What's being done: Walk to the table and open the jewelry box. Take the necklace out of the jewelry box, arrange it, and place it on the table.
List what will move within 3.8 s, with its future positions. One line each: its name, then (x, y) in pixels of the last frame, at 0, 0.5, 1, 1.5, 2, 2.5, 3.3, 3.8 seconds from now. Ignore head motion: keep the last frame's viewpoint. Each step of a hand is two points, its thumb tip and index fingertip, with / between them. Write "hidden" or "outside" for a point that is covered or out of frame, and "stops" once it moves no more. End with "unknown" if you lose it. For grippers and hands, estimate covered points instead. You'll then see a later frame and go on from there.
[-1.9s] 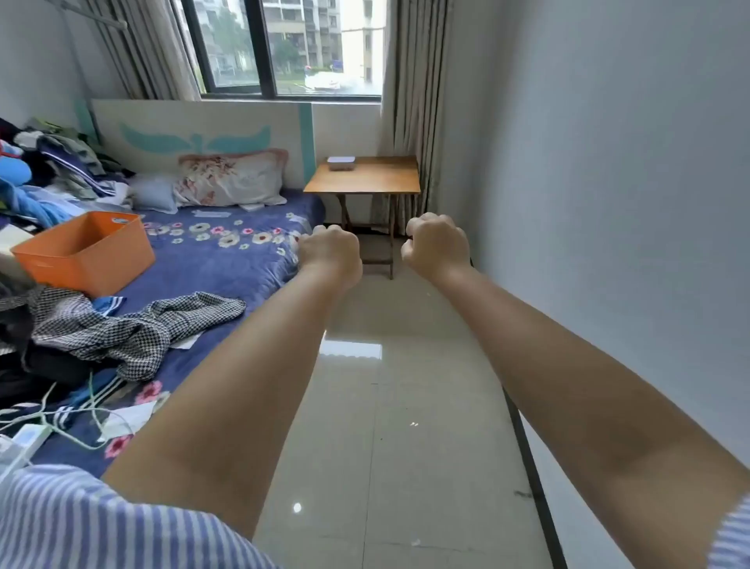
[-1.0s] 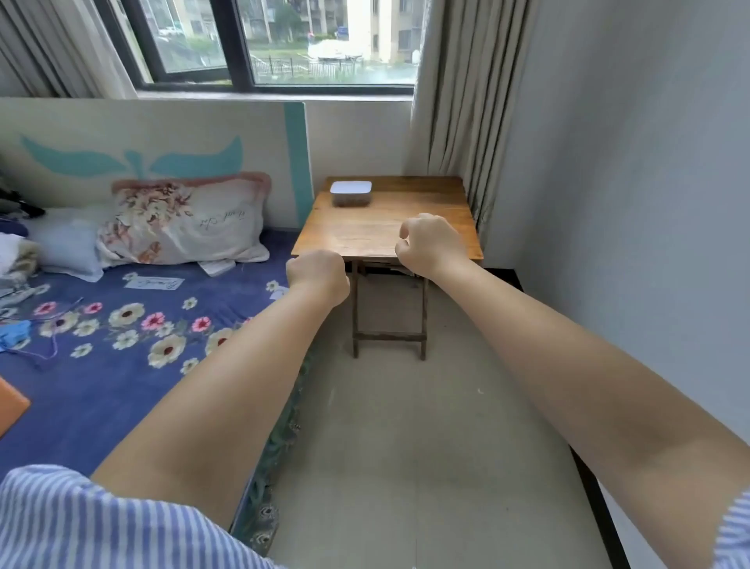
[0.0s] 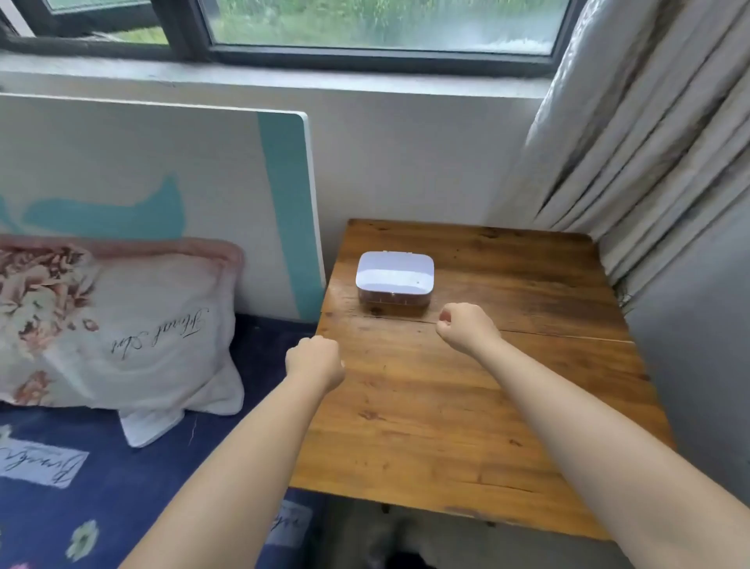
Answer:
clear jewelry box with white lid: (395, 279) (393, 276) (392, 310) (382, 405) (366, 421) (374, 393) stops
left hand: (329, 354)/(326, 357) (347, 361)/(337, 337) (350, 365)/(338, 340) (333, 442)/(335, 405) (307, 416)/(321, 419) (322, 416)/(331, 418) (322, 431)/(329, 441) (320, 413)/(320, 420)
right hand: (445, 319)/(443, 320) (393, 305)/(395, 280) (402, 332)/(403, 339) (397, 454)/(402, 422) (412, 446)/(420, 424) (406, 400)/(402, 400) (375, 450)/(368, 452) (372, 448)/(360, 444)

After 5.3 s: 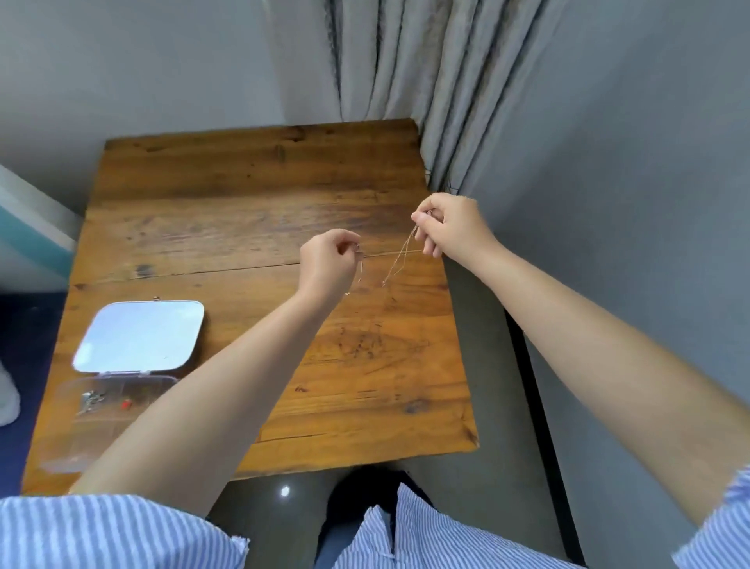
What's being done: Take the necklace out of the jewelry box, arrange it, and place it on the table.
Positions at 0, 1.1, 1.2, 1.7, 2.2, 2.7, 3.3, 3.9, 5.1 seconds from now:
silver necklace with round pendant: (357, 265) (386, 236) (375, 266) (372, 364) stops
thin silver necklace with crystal pendant: (402, 252) (401, 256) (399, 277) (413, 352) (409, 357) stops
rose gold necklace with sparkly pendant: (161, 439) (161, 439) (161, 439) (161, 439) (161, 439) (161, 439) hidden hidden (229, 240)
left hand: (343, 243)/(357, 243) (376, 271)/(382, 271) (376, 306)/(382, 307) (379, 413)/(382, 418) (315, 430)/(320, 429) (59, 441)/(71, 425) (53, 436)/(73, 424) (109, 400)/(134, 386) (202, 209)/(206, 229)
right hand: (418, 212)/(414, 221) (421, 263)/(419, 245) (417, 303)/(418, 286) (424, 418)/(426, 431) (401, 434)/(399, 448) (161, 433)/(166, 432) (161, 435)/(166, 429) (158, 427)/(165, 428) (265, 200)/(264, 199)

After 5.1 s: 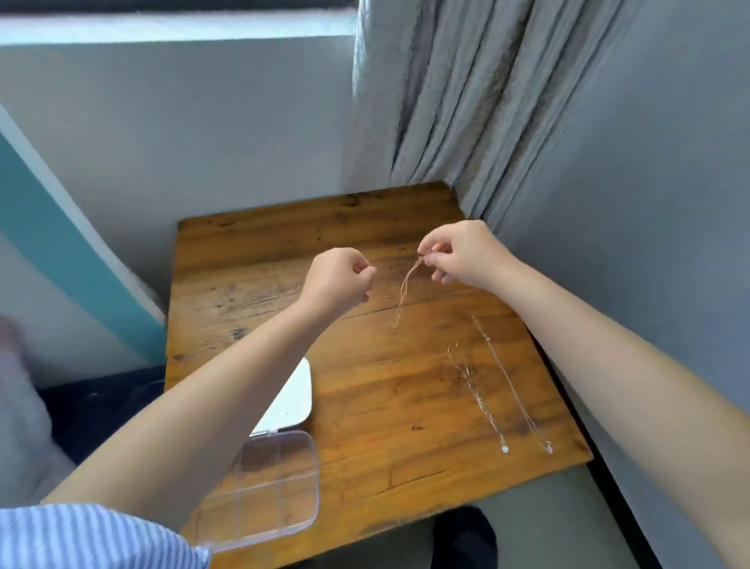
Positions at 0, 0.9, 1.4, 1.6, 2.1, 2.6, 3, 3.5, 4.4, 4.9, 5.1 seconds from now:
gold necklace with red pendant: hidden hidden (421, 253) (423, 256) (428, 273) stops
rose gold necklace with sparkly pendant: (407, 285) (443, 187) (439, 256) (440, 260) (444, 266) stops
silver necklace with round pendant: (208, 476) (208, 476) (208, 476) (208, 476) (208, 476) (208, 476) (208, 476) hidden hidden (413, 372) (427, 394)
left hand: (369, 264)/(371, 280) (418, 177)/(414, 184) (433, 296)/(434, 295) (436, 299)/(435, 301) (433, 343)/(436, 316) (278, 441)/(280, 427) (173, 520)/(178, 501) (190, 516)/(196, 497) (338, 368)/(335, 371) (405, 429)/(395, 427) (411, 449)/(393, 428)
right hand: (428, 251)/(418, 251) (463, 169)/(454, 167) (463, 299)/(461, 298) (468, 313)/(463, 304) (479, 324)/(470, 313) (337, 409)/(329, 406) (224, 480)/(225, 482) (214, 464)/(220, 463) (374, 253)/(369, 246) (441, 408)/(436, 408) (447, 447)/(447, 448)

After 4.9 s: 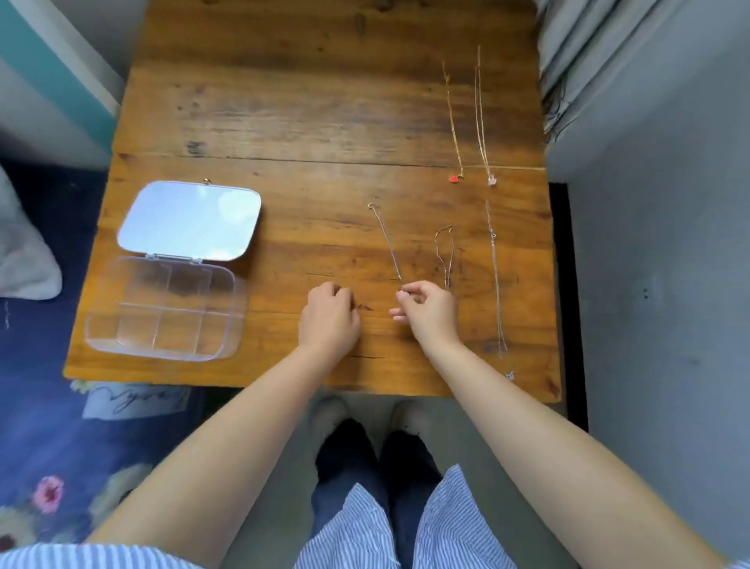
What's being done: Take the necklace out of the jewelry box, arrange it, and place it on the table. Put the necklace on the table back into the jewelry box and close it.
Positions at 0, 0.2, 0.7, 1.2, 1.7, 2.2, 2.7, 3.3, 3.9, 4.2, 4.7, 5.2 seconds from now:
silver necklace with round pendant: (446, 260) (446, 260) (446, 260) (450, 293) (453, 301) (324, 308) (109, 280) (142, 274) (186, 292) stops
silver necklace with round pendant: (388, 246) (396, 275) (390, 297) (391, 285) (383, 304) (216, 330) (32, 311) (105, 298) (152, 290) (148, 287) (141, 282) (141, 282)
left hand: (353, 303)/(346, 298) (355, 325)/(344, 299) (362, 353)/(354, 326) (390, 366)/(398, 354) (345, 353)/(346, 349) (171, 296)/(182, 297) outside (36, 201)/(6, 199) (111, 324)/(111, 305) (96, 331)/(107, 305) (353, 188)/(364, 181) (464, 174)/(448, 167)
right hand: (403, 293)/(399, 292) (394, 335)/(395, 337) (436, 382)/(433, 369) (461, 364)/(458, 356) (477, 359)/(461, 353) (324, 277)/(305, 283) (107, 243)/(60, 241) (146, 237)/(117, 229) (184, 285)/(185, 272) (218, 286)/(213, 280) (479, 181)/(481, 180) (484, 172)/(496, 169)

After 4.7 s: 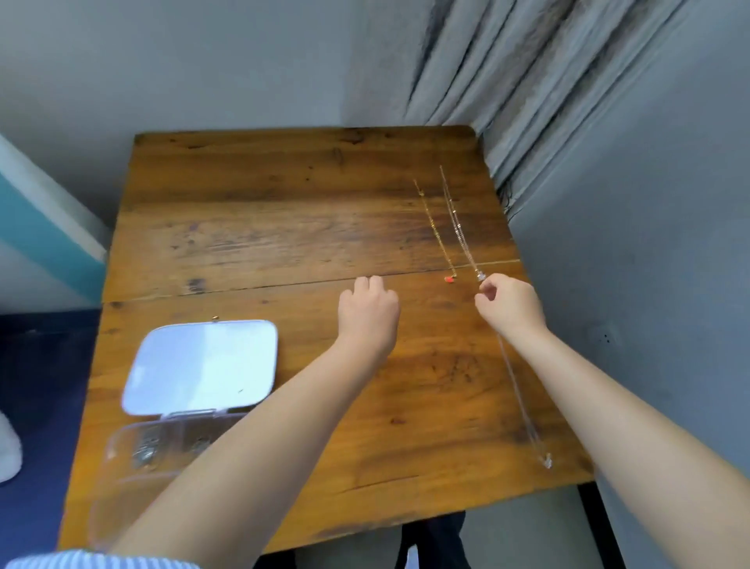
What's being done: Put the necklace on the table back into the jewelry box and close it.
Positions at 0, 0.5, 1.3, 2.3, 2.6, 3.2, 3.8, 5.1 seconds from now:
clear jewelry box with white lid: (182, 415) (182, 415) (182, 415) (182, 415) (182, 415) (182, 415) (182, 415) (191, 442)
gold necklace with red pendant: (436, 232) (435, 232) (427, 241) (56, 440) (36, 488) (34, 471) (109, 513) hidden
rose gold necklace with sparkly pendant: (458, 228) (456, 226) (481, 225) (201, 407) (230, 401) (226, 391) (254, 448) hidden
left hand: (373, 313)/(379, 303) (455, 276)/(438, 270) (417, 253)/(427, 247) (31, 443)/outside (13, 480)/outside (4, 469)/outside (105, 477)/(100, 503) (112, 494)/(123, 457)
right hand: (481, 290)/(480, 286) (470, 271)/(477, 266) (494, 235)/(500, 236) (183, 376)/(167, 408) (213, 375)/(197, 398) (203, 359)/(187, 385) (241, 419)/(238, 418) (256, 451)/(269, 421)

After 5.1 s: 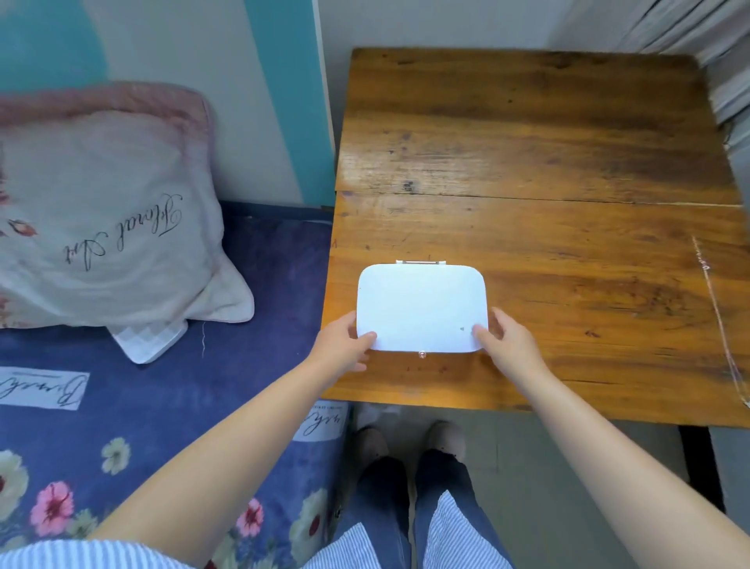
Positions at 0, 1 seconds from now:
clear jewelry box with white lid: (422, 309) (414, 122)
left hand: (371, 331)/(364, 311) (373, 140)/(367, 132)
right hand: (478, 326)/(480, 308) (458, 142)/(453, 130)

